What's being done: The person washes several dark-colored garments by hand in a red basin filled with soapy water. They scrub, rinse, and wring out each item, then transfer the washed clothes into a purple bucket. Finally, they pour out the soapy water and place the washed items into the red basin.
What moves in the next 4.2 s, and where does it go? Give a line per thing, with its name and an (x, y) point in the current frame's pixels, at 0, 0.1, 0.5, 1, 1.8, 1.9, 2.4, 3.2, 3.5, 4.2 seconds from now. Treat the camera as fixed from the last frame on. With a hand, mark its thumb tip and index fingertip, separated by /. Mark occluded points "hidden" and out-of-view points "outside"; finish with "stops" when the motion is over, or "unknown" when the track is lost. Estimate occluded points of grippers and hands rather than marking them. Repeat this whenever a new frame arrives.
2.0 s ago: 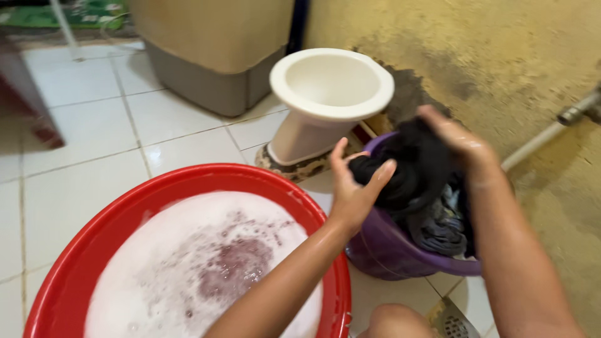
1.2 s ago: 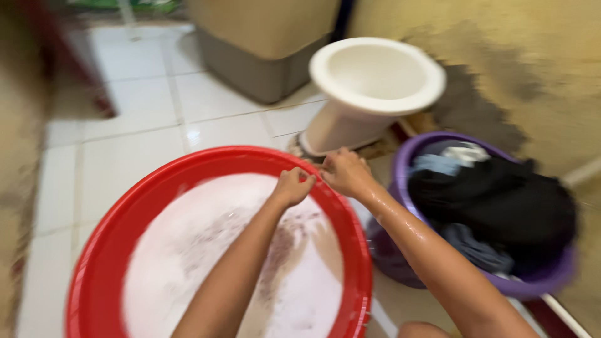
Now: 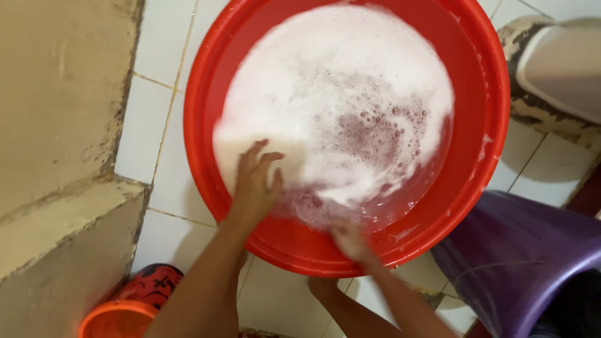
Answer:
red plastic basin: (346, 127) (342, 130) (350, 136) (367, 127) (564, 229) outside hidden hidden hidden hidden
left hand: (279, 173)/(280, 157) (252, 171)/(250, 152) (183, 216)/(182, 207) (239, 234)/(227, 223) (280, 239)/(300, 244) (281, 233)/(300, 237) (284, 195)/(288, 205) (376, 39)/(331, 53) (442, 264)/(420, 255) outside
right hand: (332, 219)/(326, 218) (366, 199)/(362, 197) (389, 169)/(388, 164) (257, 212)/(246, 199) (338, 336)/(335, 289) outside/(337, 286) (337, 313)/(335, 259) (371, 305)/(373, 266) outside/(430, 325) outside

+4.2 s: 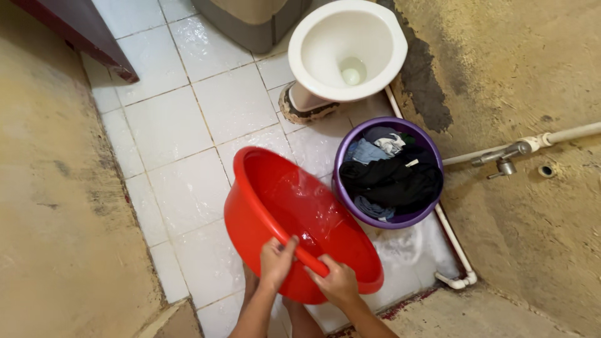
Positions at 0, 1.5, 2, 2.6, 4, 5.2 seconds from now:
red plastic basin: (300, 225) (233, 176) (244, 176) (248, 178) stops
bunch of blue, gray and teal clothes: (364, 154) (364, 154) (364, 154) (364, 154) (364, 154) (339, 178)
left hand: (296, 238)/(295, 246) (243, 246)/(241, 249) (268, 255)/(257, 257) (297, 233)/(298, 233) (268, 244)/(271, 244) (324, 208)/(317, 192)
right hand: (311, 272)/(318, 264) (277, 245)/(268, 237) (295, 255)/(291, 241) (361, 198)/(372, 212) (294, 218)/(298, 206) (362, 208)/(384, 207)

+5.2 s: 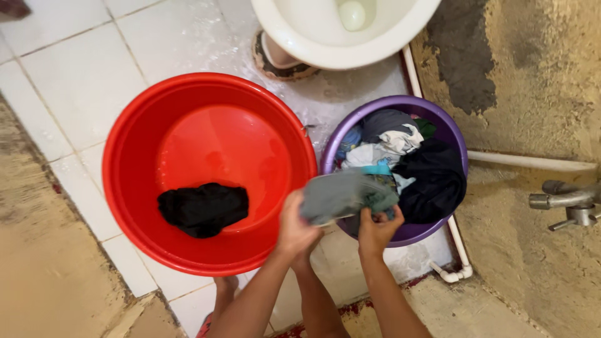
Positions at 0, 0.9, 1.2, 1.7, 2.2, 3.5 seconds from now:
bunch of blue, gray and teal clothes: (347, 195) (241, 204) stops
bunch of black and patterned clothes: (430, 183) (430, 183) (412, 177) (392, 189) (219, 223) (225, 195)
left hand: (320, 220)/(310, 197) (293, 226)/(291, 222) (335, 216)/(334, 212) (331, 208)/(334, 213) (245, 265)/(243, 259) (332, 190)/(339, 189)
right hand: (365, 207)/(391, 203) (364, 211)/(382, 185) (383, 213)/(400, 172) (384, 213)/(395, 196) (230, 279)/(223, 247) (397, 129)/(400, 127)

